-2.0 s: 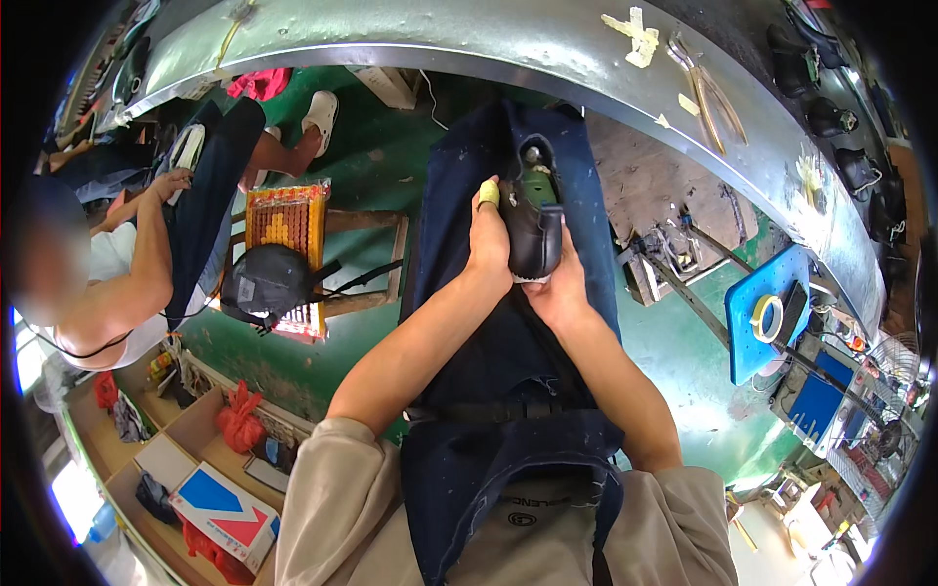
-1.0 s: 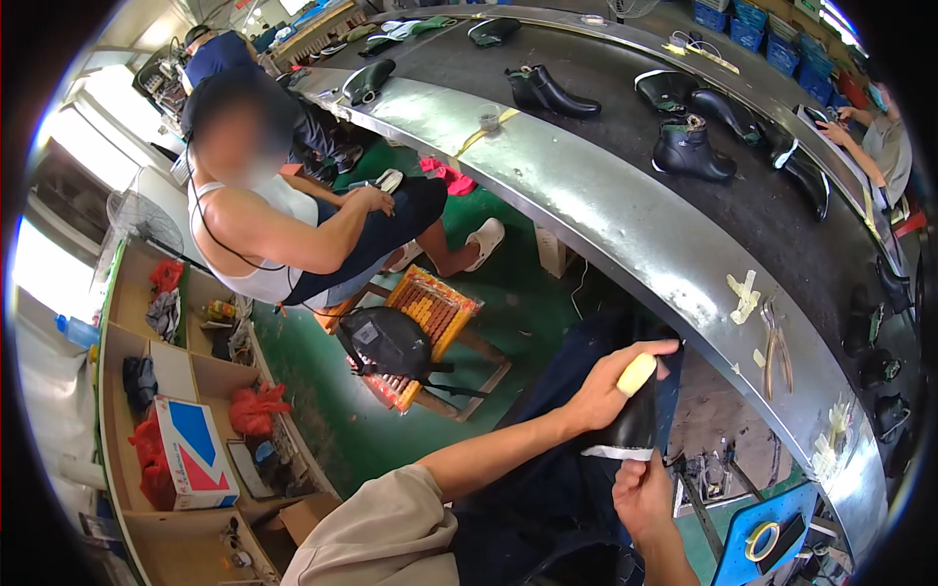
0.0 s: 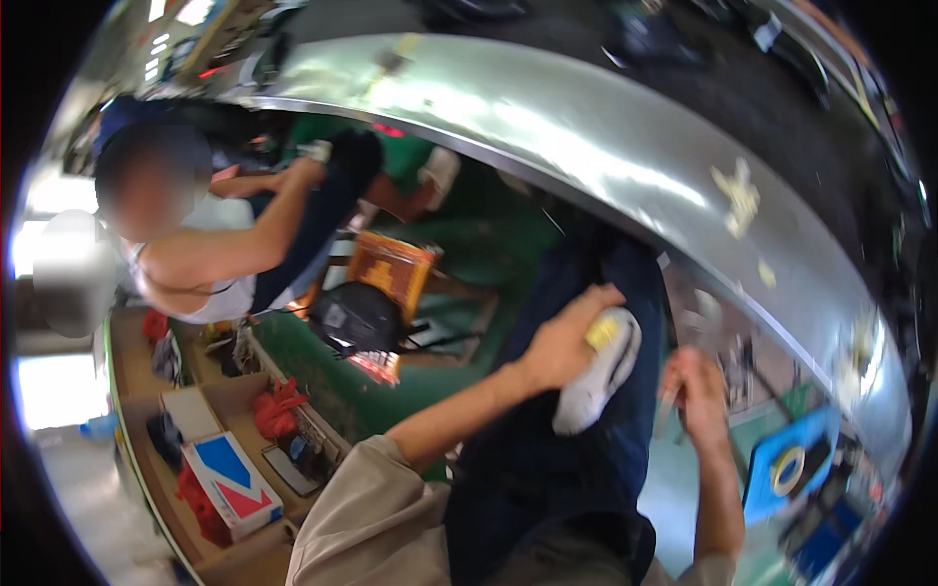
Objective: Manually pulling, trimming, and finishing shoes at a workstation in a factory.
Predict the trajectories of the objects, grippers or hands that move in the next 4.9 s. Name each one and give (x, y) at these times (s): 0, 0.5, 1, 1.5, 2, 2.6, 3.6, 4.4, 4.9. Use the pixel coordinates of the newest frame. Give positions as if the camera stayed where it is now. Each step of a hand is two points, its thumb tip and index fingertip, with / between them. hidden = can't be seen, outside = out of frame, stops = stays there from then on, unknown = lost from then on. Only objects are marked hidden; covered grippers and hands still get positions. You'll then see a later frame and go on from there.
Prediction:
black ankle boot with white lining: (596, 369) (581, 378) (575, 383) (576, 379) (577, 375) (604, 383) (588, 363) (586, 368) (578, 373)
metal lasting pliers: (680, 374) (622, 364) (612, 364) (615, 329) (633, 353) (597, 406) (578, 413) (618, 356) (597, 338)
left hand: (593, 338)/(612, 297) (581, 333)/(601, 300) (576, 338)/(595, 312) (576, 330)/(599, 303) (566, 342)/(573, 304) (581, 353)/(610, 323) (561, 378)/(565, 364) (548, 350)/(562, 310) (571, 330)/(579, 299)
right hand: (686, 353)/(669, 364) (602, 374)/(593, 384) (598, 387)/(612, 387) (604, 356)/(618, 351) (619, 358)/(624, 375) (625, 435)/(626, 426) (581, 430)/(603, 428) (618, 377)/(634, 380) (589, 358)/(602, 369)

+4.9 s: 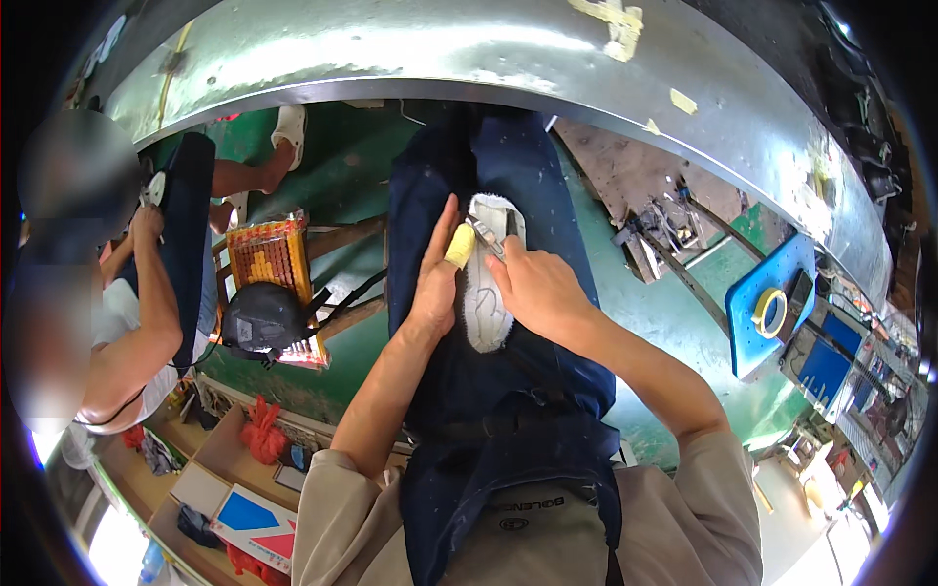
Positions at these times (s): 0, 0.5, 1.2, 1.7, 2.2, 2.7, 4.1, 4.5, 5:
black ankle boot with white lining: (490, 278) (484, 288) (491, 283) (480, 242) (501, 275) (519, 322) (503, 225) (502, 230) (500, 233)
metal lasting pliers: (488, 237) (469, 225) (479, 233) (557, 245) (568, 291) (579, 290) (510, 226) (511, 228) (513, 266)
left hand: (461, 237)/(458, 198) (466, 257)/(454, 207) (469, 274)/(455, 214) (506, 314)/(446, 264) (477, 190)/(512, 224) (518, 292)/(518, 279) (471, 229)/(464, 183) (470, 230)/(462, 185) (481, 242)/(474, 203)
right hand: (492, 260)/(513, 265) (483, 245)/(502, 231) (485, 244)/(506, 234) (521, 291)/(526, 237) (523, 340)/(546, 277) (590, 279)/(562, 274) (523, 256)/(540, 239) (534, 252)/(546, 239) (521, 289)/(538, 277)

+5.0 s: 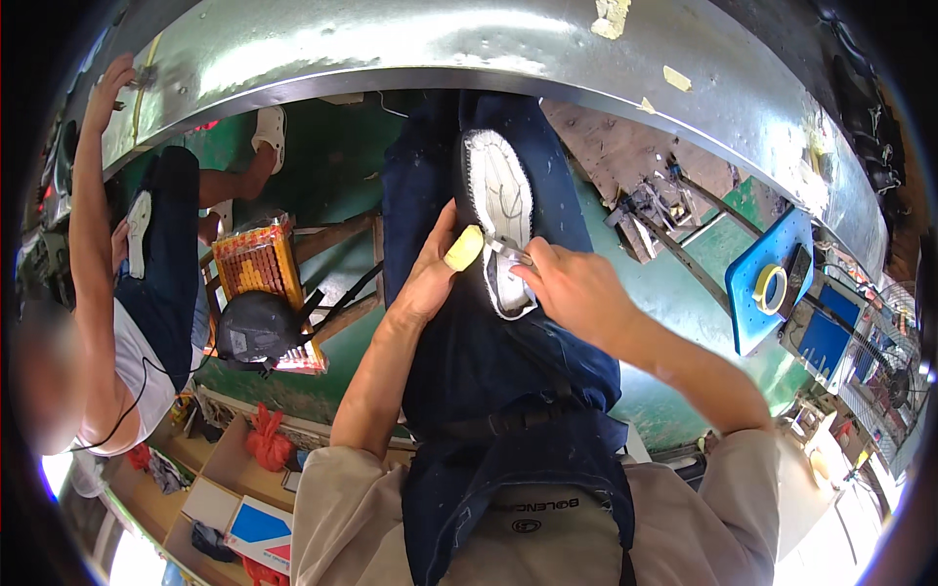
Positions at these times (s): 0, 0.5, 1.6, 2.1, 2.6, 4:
metal lasting pliers: (511, 253) (531, 238) (521, 270) (525, 281) (515, 261) (528, 243)
left hand: (476, 231)/(466, 190) (481, 224)/(448, 195) (478, 233)/(443, 186) (490, 261)/(441, 194) (527, 286)/(457, 192) (494, 202)/(483, 171)
right hand: (520, 277)/(538, 263) (529, 262)/(545, 256) (530, 287)/(552, 286) (535, 294)/(552, 308) (538, 271)/(545, 255) (521, 251)/(525, 265)

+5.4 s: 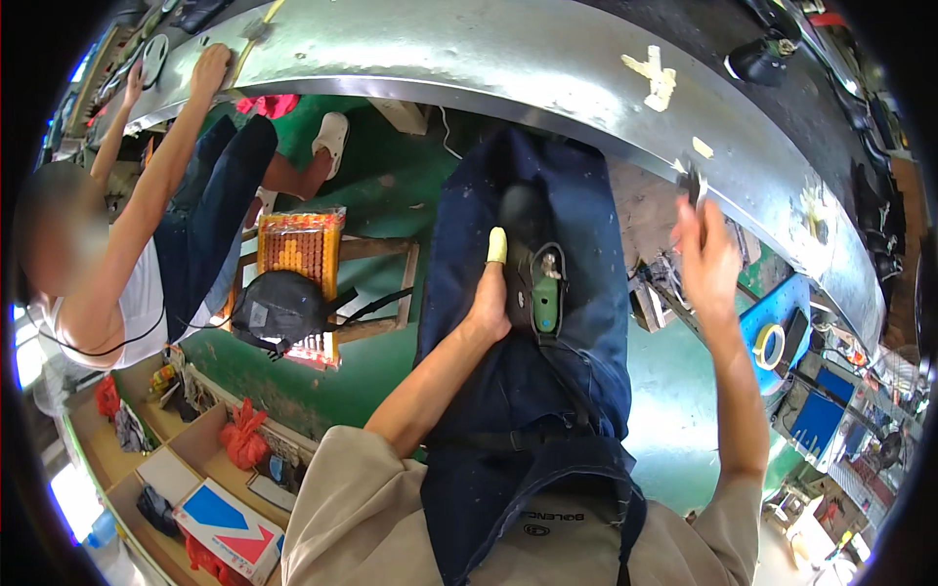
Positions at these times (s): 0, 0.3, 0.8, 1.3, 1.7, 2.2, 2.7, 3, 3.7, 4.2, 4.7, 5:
black ankle boot with white lining: (532, 267) (535, 252) (538, 277) (804, 146) (819, 149) (837, 160) stops
metal lasting pliers: (693, 198) (712, 133) stops
black ankle boot with white lining: hidden hidden outside outside outside outside outside (453, 48) (421, 52) (450, 31) stops
black ankle boot with white lining: hidden hidden outside outside outside outside outside outside (750, 15) (769, 26) (807, 75) (765, 80)
left hand: (495, 233)/(544, 250) (500, 226)/(543, 233) (493, 242)/(522, 241) (505, 216)/(506, 180) (455, 170)/(443, 140) (510, 82)/(523, 47) (493, 61)/(497, 34) outside (373, 28)/(362, 10) (477, 251)/(488, 208) (482, 260)/(477, 235) (481, 246)/(478, 213)
right hand: (682, 210)/(683, 210) (682, 173)/(693, 143) (561, 336)/(575, 271) (823, 180)/(804, 163) (824, 153)/(840, 175) (701, 17)/outside (754, 25)/(717, 17) outside/(659, 13) (745, 48)/(744, 34) (776, 72)/(785, 77) (828, 106)/(829, 90) (784, 103)/(799, 106)

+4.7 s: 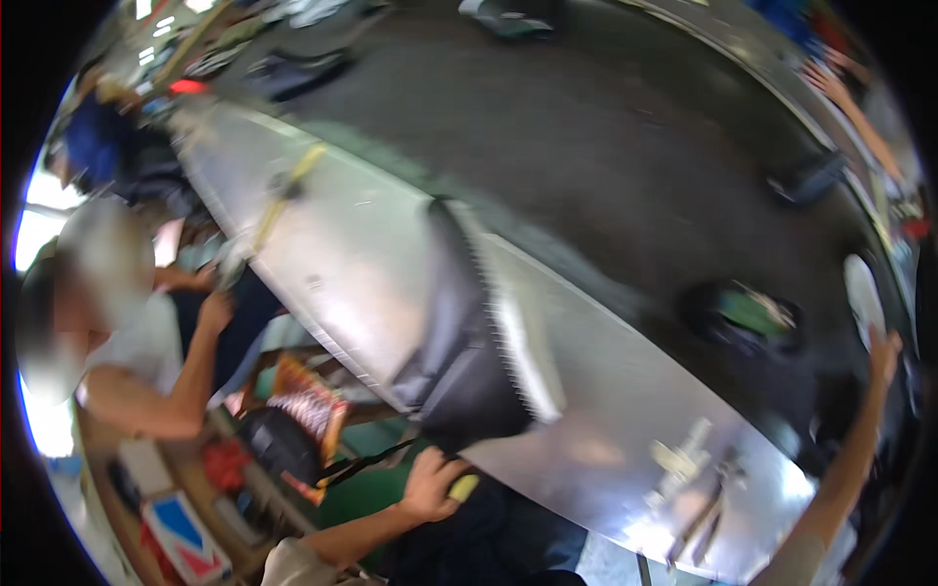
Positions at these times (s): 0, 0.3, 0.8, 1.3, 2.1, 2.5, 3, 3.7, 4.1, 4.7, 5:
metal lasting pliers: (714, 505) (714, 505) (714, 505) (714, 505) (714, 505) (714, 505) (714, 505) (521, 564) (525, 541) (521, 541) (508, 520)
black ankle boot with white lining: (862, 305) (817, 302) (842, 351) (524, 582) (496, 567) (493, 572) (487, 561) (490, 579) (489, 569) (489, 564) (484, 559)
left hand: (463, 489)/(465, 466) (463, 488)/(470, 460) (470, 476)/(476, 450) (545, 549)/(533, 483) (503, 511)/(528, 489) (504, 517)/(516, 484) (492, 503)/(499, 474) (492, 521)/(517, 494) (487, 515)/(510, 488) (475, 519)/(499, 484) (471, 502)/(492, 470)
right hand: (869, 341)/(878, 323) (827, 329)/(841, 330) (874, 371)/(842, 374) (562, 585)/(575, 578) (544, 518)/(554, 498) (541, 511)/(549, 505) (662, 522)/(677, 508) (523, 569)/(503, 556) (516, 546)/(516, 549) (509, 542)/(512, 544) (504, 529)/(518, 526)

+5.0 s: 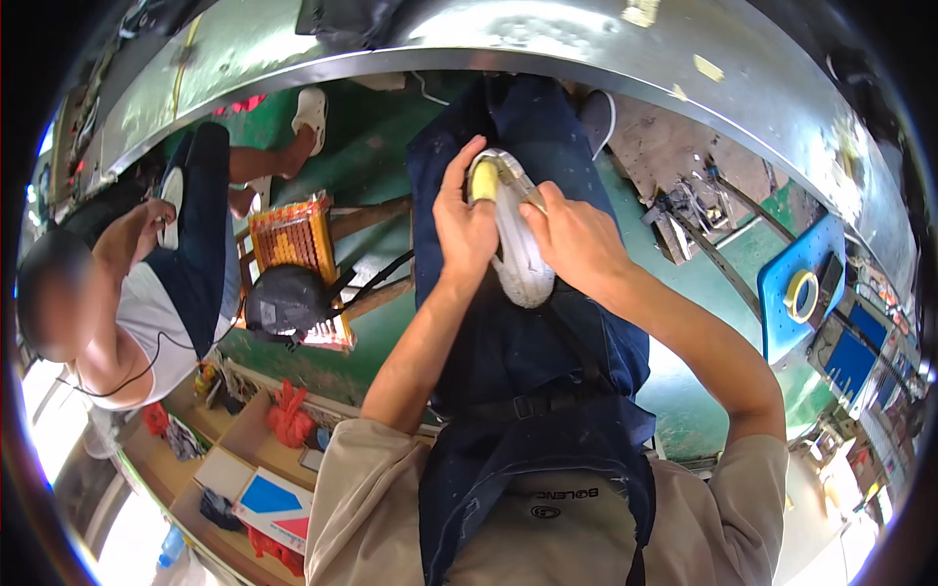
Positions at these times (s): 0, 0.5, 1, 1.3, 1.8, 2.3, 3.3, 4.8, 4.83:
metal lasting pliers: (525, 188) (545, 191) (541, 198) (553, 218) (548, 203) (554, 255) (607, 251) (560, 133) (557, 128)
black ankle boot with white lining: (516, 237) (517, 233) (514, 232) (520, 232) (530, 238) (514, 262) (524, 260) (519, 201) (518, 200)
left hand: (480, 198)/(480, 146) (468, 206)/(456, 129) (489, 174)/(496, 134) (505, 170)/(514, 141) (499, 207)/(492, 150) (500, 250)/(463, 184) (499, 224)/(533, 207) (489, 186)/(468, 138) (483, 189)/(468, 138)
right hand: (529, 207)/(547, 207) (537, 201)/(547, 215) (535, 210)/(539, 225) (545, 220)/(529, 226) (537, 219)/(551, 225) (546, 279)/(558, 271) (541, 318)/(578, 246) (539, 170)/(553, 146) (540, 167)/(552, 143)

